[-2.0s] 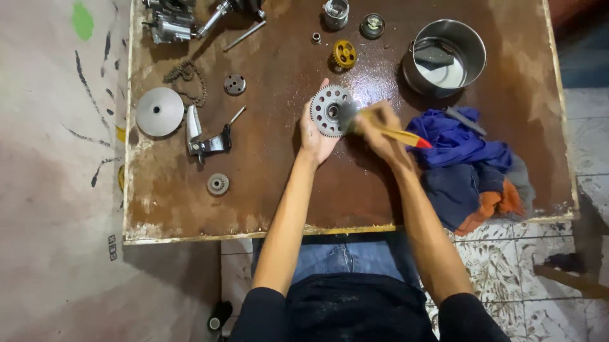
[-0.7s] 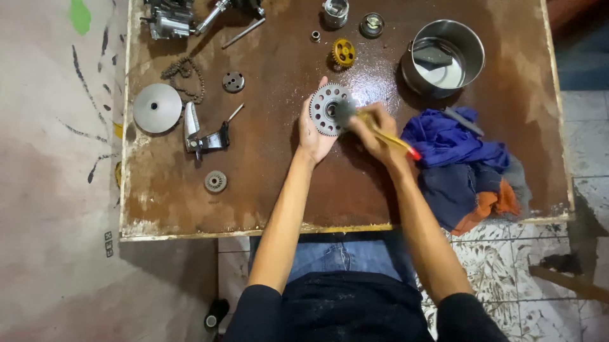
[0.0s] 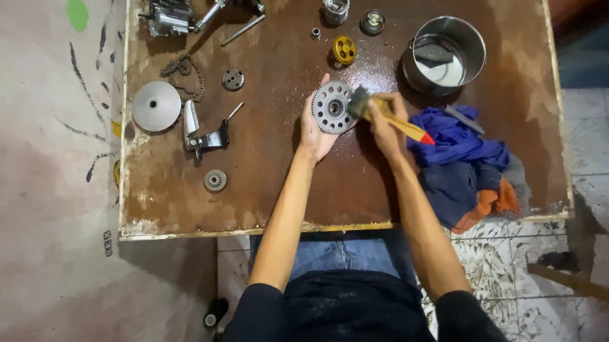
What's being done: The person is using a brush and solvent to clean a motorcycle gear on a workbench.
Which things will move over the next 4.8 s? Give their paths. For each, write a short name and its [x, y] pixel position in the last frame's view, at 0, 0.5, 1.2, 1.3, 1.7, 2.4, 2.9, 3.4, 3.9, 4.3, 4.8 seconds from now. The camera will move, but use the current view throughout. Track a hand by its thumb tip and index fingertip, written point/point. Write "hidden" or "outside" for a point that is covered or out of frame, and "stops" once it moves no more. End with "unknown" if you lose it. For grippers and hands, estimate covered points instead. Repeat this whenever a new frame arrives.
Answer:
yellow paintbrush with red tip: [390, 119] [391, 123] [375, 128] [381, 116] [370, 119] [376, 117] [379, 129] [388, 142] [386, 128] [387, 128] [372, 140]
left hand: [312, 93]/[328, 74] [314, 94]/[330, 75] [313, 93]/[330, 74] [315, 93]/[331, 73] [314, 93]/[330, 74] [311, 93]/[325, 73] [302, 93]/[333, 78] [303, 99]/[324, 90] [306, 96]/[330, 89] [294, 93]/[321, 74] [307, 94]/[329, 74]
right hand: [364, 109]/[368, 106] [366, 109]/[368, 107] [353, 114]/[356, 107] [357, 102]/[360, 95] [342, 106]/[343, 98] [351, 108]/[350, 100] [355, 115]/[353, 111] [366, 123]/[364, 118] [368, 105]/[370, 100] [367, 108]/[366, 110] [346, 123]/[347, 119]

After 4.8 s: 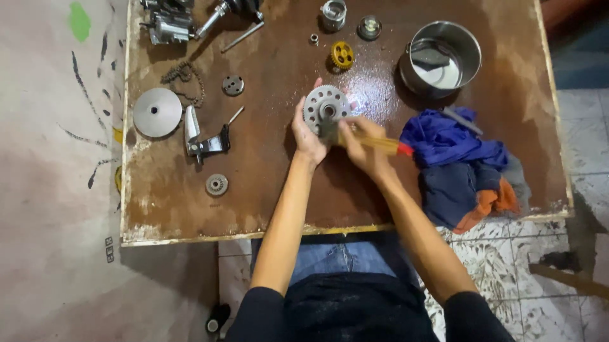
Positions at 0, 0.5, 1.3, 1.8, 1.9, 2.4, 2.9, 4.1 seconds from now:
yellow paintbrush with red tip: [366, 141] [364, 119] [381, 131] [462, 62] [452, 59] [430, 89] [375, 138] [379, 126]
right hand: [341, 124]/[341, 121] [339, 102]/[338, 97] [354, 119]/[354, 117] [446, 54]/[451, 45] [435, 62]/[442, 52] [399, 76]/[399, 74] [352, 118]/[354, 118] [355, 112]/[356, 114]

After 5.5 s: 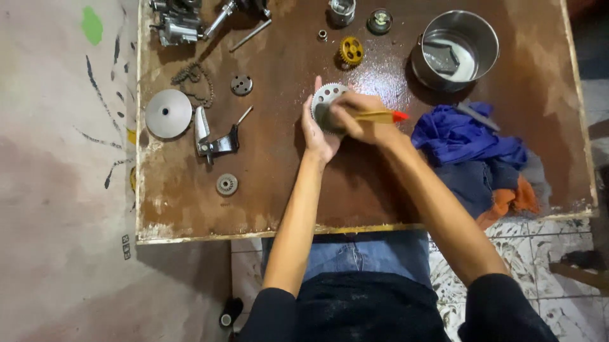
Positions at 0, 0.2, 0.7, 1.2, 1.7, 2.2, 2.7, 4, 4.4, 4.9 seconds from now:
yellow paintbrush with red tip: [364, 116] [363, 124] [373, 128] [385, 117] [386, 118] [386, 116] [389, 112] [391, 112] [387, 115] [385, 116]
right hand: [337, 105]/[337, 100] [340, 109]/[340, 103] [350, 112]/[353, 115] [362, 101]/[367, 109] [367, 98]/[369, 106] [365, 97]/[367, 106] [368, 95]/[368, 104] [369, 95]/[370, 105] [362, 100]/[367, 106] [360, 100]/[364, 107]

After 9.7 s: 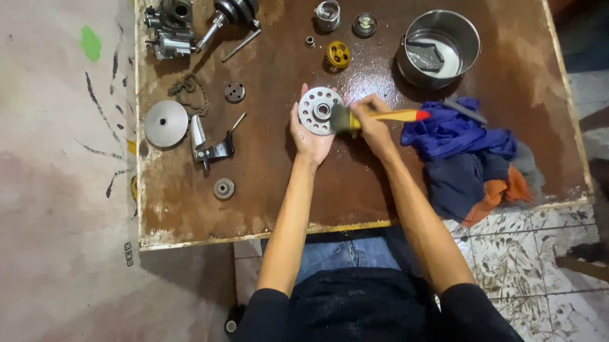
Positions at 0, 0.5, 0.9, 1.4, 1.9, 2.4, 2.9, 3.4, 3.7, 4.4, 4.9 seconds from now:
yellow paintbrush with red tip: [379, 117] [377, 113] [378, 116] [380, 115] [384, 113] [366, 86] [412, 77] [452, 43] [471, 37] [447, 42] [429, 62]
right hand: [350, 107]/[352, 110] [348, 108]/[351, 111] [352, 103]/[355, 108] [355, 101]/[358, 106] [360, 97]/[362, 104] [337, 85]/[339, 83] [375, 80]/[375, 71] [435, 50]/[444, 43] [433, 46]/[434, 41] [425, 52]/[428, 40] [389, 57]/[388, 52]

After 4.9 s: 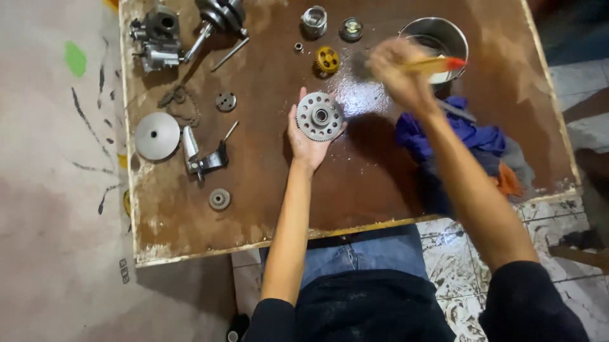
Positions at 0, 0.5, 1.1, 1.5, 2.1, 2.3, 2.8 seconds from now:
yellow paintbrush with red tip: [414, 66] [336, 129] [362, 117] [354, 138] [377, 121] [376, 119] [384, 118]
left hand: [292, 106]/[304, 86] [293, 107]/[305, 88] [290, 107]/[301, 86] [288, 107]/[299, 86] [292, 107]/[303, 87] [291, 107]/[303, 87] [305, 109]/[310, 92]
right hand: [375, 62]/[374, 58] [314, 121]/[313, 112] [334, 112]/[334, 106] [331, 126]/[332, 123] [353, 108]/[353, 114] [350, 108]/[351, 112] [358, 114]/[365, 104]

